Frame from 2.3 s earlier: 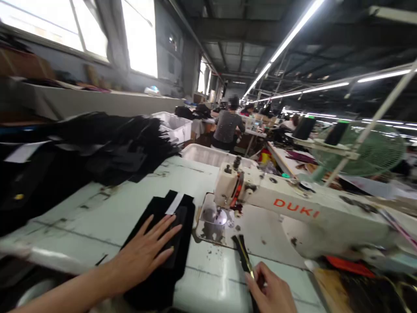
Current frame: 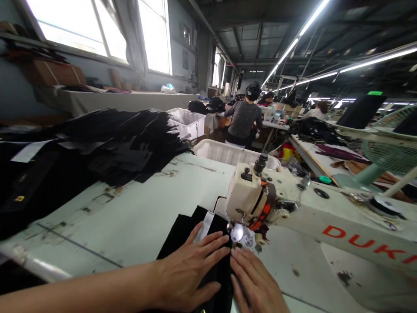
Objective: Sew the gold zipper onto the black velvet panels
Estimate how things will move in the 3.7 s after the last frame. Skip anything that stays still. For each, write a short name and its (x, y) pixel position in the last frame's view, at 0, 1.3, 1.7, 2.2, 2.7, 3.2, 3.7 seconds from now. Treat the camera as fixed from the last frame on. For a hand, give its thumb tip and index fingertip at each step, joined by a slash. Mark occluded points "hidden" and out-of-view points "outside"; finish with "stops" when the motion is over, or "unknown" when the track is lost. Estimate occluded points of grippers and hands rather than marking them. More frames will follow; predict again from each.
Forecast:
black velvet panel with white label: (192, 265) (191, 265) (192, 263) (193, 264) (191, 264) (193, 284) (190, 258)
gold zipper with black tape: (230, 283) (231, 276) (233, 272) (233, 274) (233, 268) (233, 283) (220, 311)
left hand: (214, 290)/(233, 252) (217, 276)/(236, 243) (226, 271)/(238, 239) (224, 269)/(236, 239) (226, 267)/(236, 236) outside/(231, 256) (190, 277)/(197, 284)
right hand: (237, 275)/(229, 260) (242, 253)/(233, 239) (243, 247)/(235, 234) (243, 249)/(235, 236) (242, 250)/(235, 234) (253, 263)/(244, 243) outside

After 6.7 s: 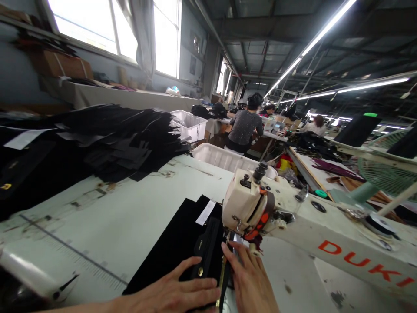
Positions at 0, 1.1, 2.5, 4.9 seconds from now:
black velvet panel with white label: (182, 261) (185, 266) (191, 244) hidden
gold zipper with black tape: (222, 280) (222, 294) (223, 269) hidden
left hand: outside outside outside/(233, 274) (164, 262)/(173, 251)
right hand: (244, 267)/(223, 245) (240, 244)/(237, 242) (241, 269)/(229, 251) unknown

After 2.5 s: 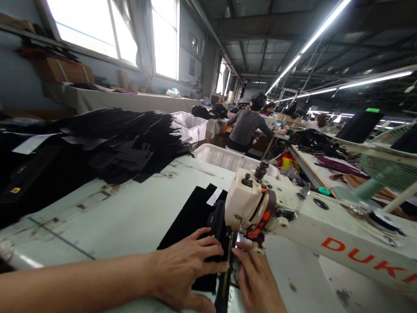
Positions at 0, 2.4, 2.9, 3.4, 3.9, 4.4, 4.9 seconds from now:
black velvet panel with white label: (194, 243) hidden hidden (265, 285) (269, 309) (269, 306) (270, 299)
gold zipper with black tape: (227, 268) hidden hidden (224, 279) (223, 297) (224, 291) (225, 286)
plain black velvet panel: hidden hidden (110, 146) (130, 240) (177, 287) (180, 277) (183, 271)
left hand: outside/(236, 272) (168, 261)/(177, 251) (116, 129)/(111, 125) (155, 240)/(157, 248) outside (206, 308)/(229, 273) (205, 312)/(231, 272)

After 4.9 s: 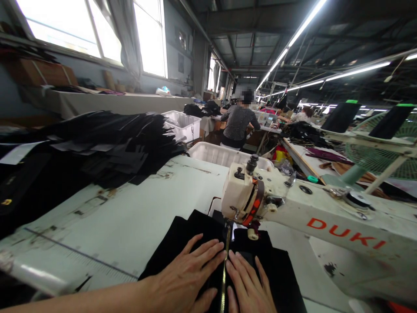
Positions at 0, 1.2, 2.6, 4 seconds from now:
black velvet panel with white label: (266, 278) (263, 276) (265, 278) (274, 309)
plain black velvet panel: (186, 263) (185, 265) (184, 266) (179, 296)
left hand: (208, 296)/(230, 259) (209, 293)/(231, 255) (220, 266)/(232, 236) outside/(222, 306)
right hand: (231, 284)/(225, 264) (233, 277)/(226, 257) (238, 252)/(228, 237) outside/(221, 301)

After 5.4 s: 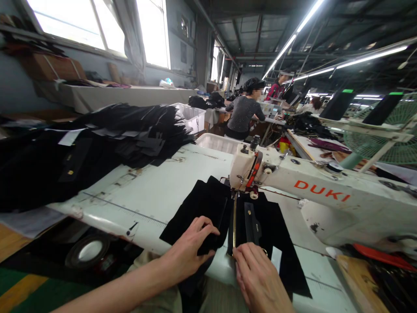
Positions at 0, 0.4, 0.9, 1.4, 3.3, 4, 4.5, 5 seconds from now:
black velvet panel with white label: (267, 241) (266, 242) (267, 242) (266, 241) hidden (259, 200) (263, 205) (263, 202)
gold zipper with black tape: (235, 223) (234, 223) (234, 224) (234, 223) (234, 203) (234, 195) (235, 195) hidden
plain black velvet panel: (197, 226) (198, 224) (199, 224) (200, 224) (206, 202) (210, 191) (211, 188) (211, 187)
left hand: (207, 251)/(219, 237) (210, 254)/(228, 251) (213, 259)/(227, 259) (201, 256)/(229, 255) (212, 234)/(232, 230) (217, 211)/(235, 210) (225, 205)/(235, 204) (223, 205)/(234, 205)
right hand: (245, 261)/(232, 255) (236, 254)/(231, 256) (245, 266)/(239, 249) (241, 259)/(230, 249) unknown

